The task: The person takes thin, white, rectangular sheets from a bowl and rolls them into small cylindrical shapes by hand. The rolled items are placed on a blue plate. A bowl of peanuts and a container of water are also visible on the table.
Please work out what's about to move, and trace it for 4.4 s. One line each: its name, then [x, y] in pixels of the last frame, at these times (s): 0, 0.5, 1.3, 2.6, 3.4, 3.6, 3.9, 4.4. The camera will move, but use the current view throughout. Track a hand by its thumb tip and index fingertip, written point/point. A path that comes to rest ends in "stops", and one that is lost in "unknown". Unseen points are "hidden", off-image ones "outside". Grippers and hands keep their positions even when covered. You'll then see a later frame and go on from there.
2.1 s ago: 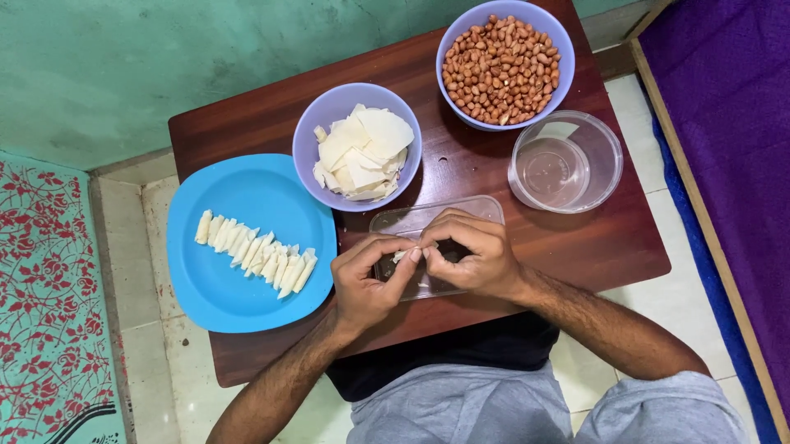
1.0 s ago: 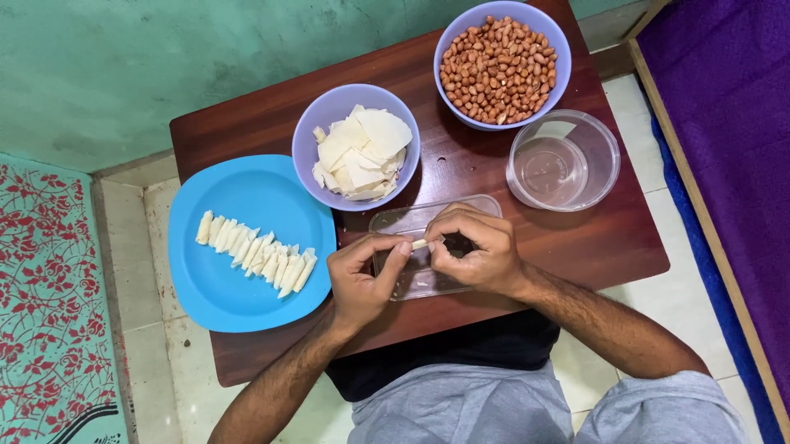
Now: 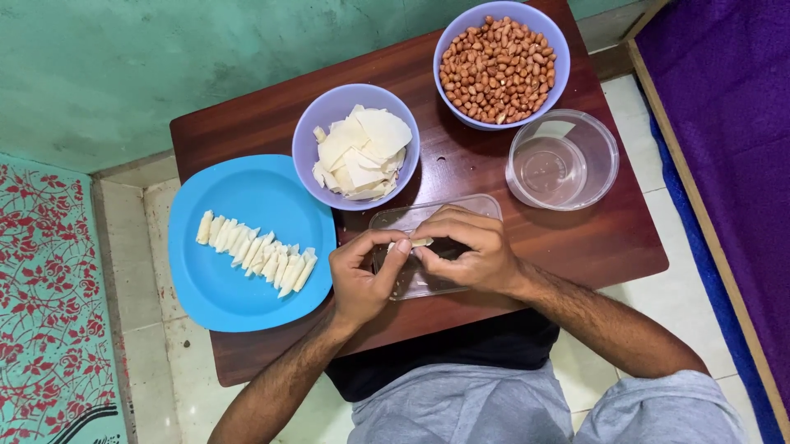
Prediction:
small white rolled wrapper: [413, 244] [414, 241] [416, 247] [408, 252] [191, 288] [205, 284] [214, 281] [213, 273]
left hand: [405, 243]/[409, 244] [404, 244]/[406, 235] [413, 248]/[411, 240] [401, 286]/[386, 260] [187, 304]/[171, 296] [197, 296]/[189, 290] [202, 291]/[203, 286] [208, 279]/[206, 276]
right hand: [418, 245]/[416, 239] [417, 243]/[417, 237] [423, 251]/[420, 245] [416, 255]/[411, 246] [212, 273]/[201, 276] [226, 268]/[218, 268] [231, 264]/[224, 269] [238, 251]/[227, 255]

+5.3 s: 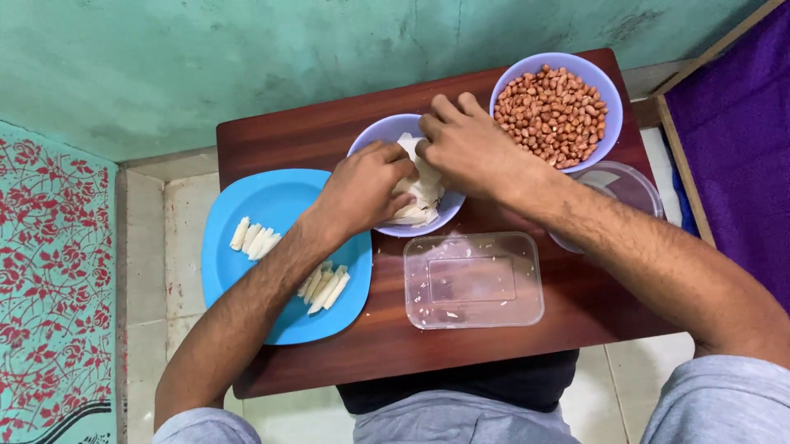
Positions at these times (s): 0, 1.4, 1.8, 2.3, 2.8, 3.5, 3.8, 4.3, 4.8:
thin white wrapper sheet: [415, 154] [452, 188] [476, 269] [467, 268] [447, 242] [440, 245] [439, 242] [451, 267] [442, 277]
left hand: [403, 199]/[409, 176] [431, 209]/[414, 192] [447, 275]/[456, 260] [438, 275]/[444, 261] [416, 252]/[417, 238] [435, 263]/[445, 249] [436, 264]/[435, 238] [455, 288]/[453, 233] [437, 269]/[434, 239]
right hand: [441, 165]/[430, 146] [460, 201]/[454, 189] [499, 264]/[482, 261] [493, 262]/[481, 252] [469, 234]/[474, 244] [475, 251]/[466, 250] [471, 276]/[455, 268] [453, 261]/[451, 251] [448, 271]/[447, 257]

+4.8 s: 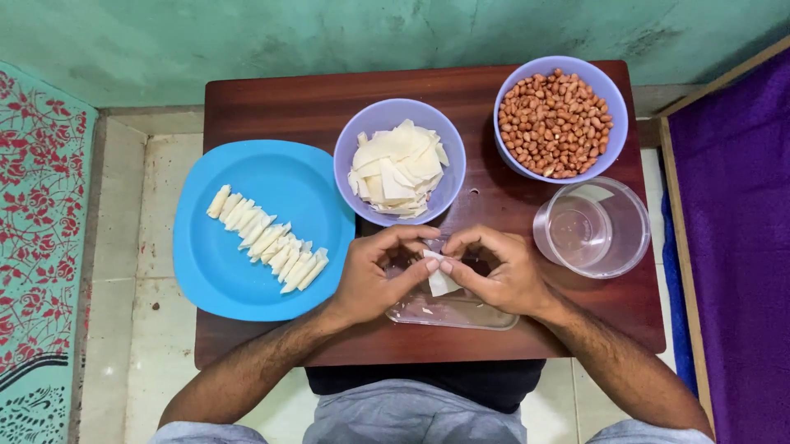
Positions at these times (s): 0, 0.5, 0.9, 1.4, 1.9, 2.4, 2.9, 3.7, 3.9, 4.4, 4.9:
thin white wrapper sheet: [439, 274] [431, 259] [458, 258] [457, 239] [444, 262] [428, 248] [438, 248] [436, 240] [440, 242] [442, 248] [446, 241]
left hand: [435, 266]/[436, 234] [413, 247]/[412, 246] [442, 285]/[439, 239] [438, 269]/[429, 233] [418, 252]/[406, 217] [432, 268]/[411, 217] [427, 263]/[432, 255] [434, 265]/[434, 254] [443, 274]/[440, 249] [446, 284]/[446, 263] [437, 268]/[442, 256]
right hand: [446, 267]/[446, 253] [455, 268]/[454, 261] [475, 235]/[482, 206] [455, 259]/[467, 197] [454, 275]/[447, 249] [460, 260]/[463, 247] [453, 287]/[451, 279] [461, 260]/[463, 251] [457, 272]/[454, 251] [459, 277]/[458, 265] [457, 269]/[451, 258]

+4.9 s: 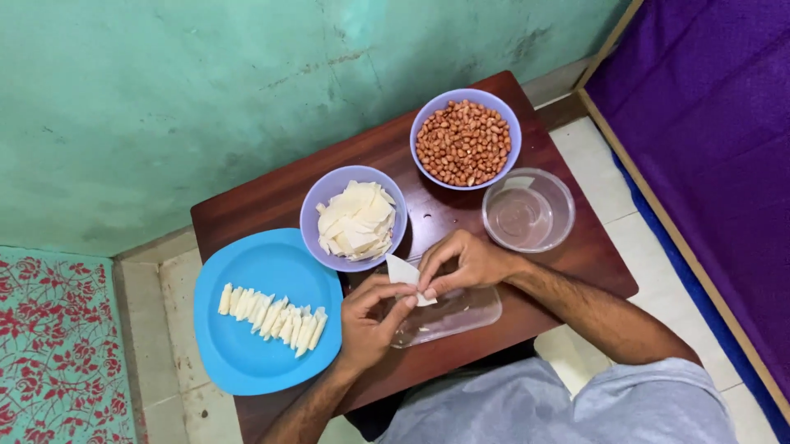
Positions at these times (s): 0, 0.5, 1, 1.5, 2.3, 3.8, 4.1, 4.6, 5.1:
thin white wrapper sheet: [409, 279] [410, 276] [416, 285] [416, 286] [415, 275] [443, 312] stops
purple bowl of peanuts: [465, 139] [465, 139] [465, 139] [465, 139] [465, 139] [479, 141] [481, 145] [468, 158] [457, 160]
left hand: [413, 303]/[414, 291] [421, 301]/[420, 290] [420, 303]/[410, 282] [420, 305]/[412, 283] [413, 300]/[402, 272] [468, 225]/[468, 203] [454, 180]/[448, 172] [452, 201]/[444, 189] [452, 210]/[446, 197]
right hand: [432, 298]/[423, 291] [432, 300]/[428, 293] [436, 306]/[418, 291] [446, 304]/[421, 291] [444, 297]/[416, 274] [525, 132]/[516, 116] [520, 142]/[508, 130] [506, 149]/[504, 145] [487, 168]/[489, 162]

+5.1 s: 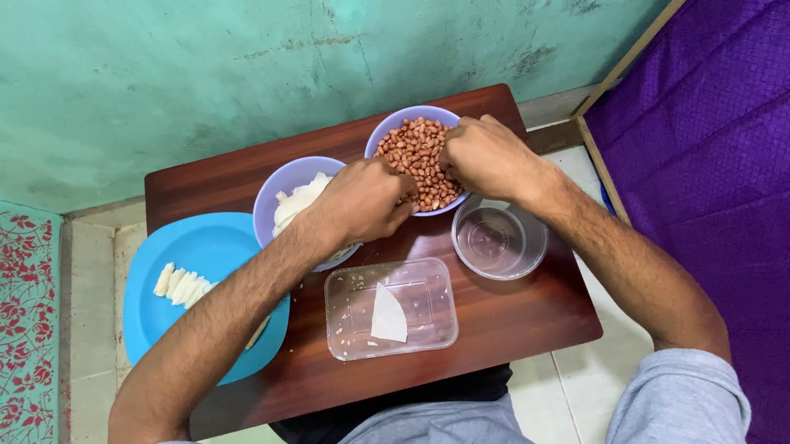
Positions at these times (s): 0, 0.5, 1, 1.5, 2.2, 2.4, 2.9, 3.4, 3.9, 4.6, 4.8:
left hand: [404, 213]/[401, 198] [423, 199]/[417, 166] [391, 181]/[402, 174] [380, 188]/[389, 178] [373, 340]/[366, 334] [369, 340]/[365, 335] [367, 338]/[364, 335] stops
right hand: [451, 173]/[455, 167] [447, 174]/[445, 177] [443, 132]/[434, 133] [425, 157]/[422, 158] [385, 324]/[376, 320] [384, 333]/[383, 333] [380, 338]/[378, 336] [375, 337]/[376, 337] [376, 333]/[386, 332] [372, 335]/[376, 330] [377, 335]/[379, 332]

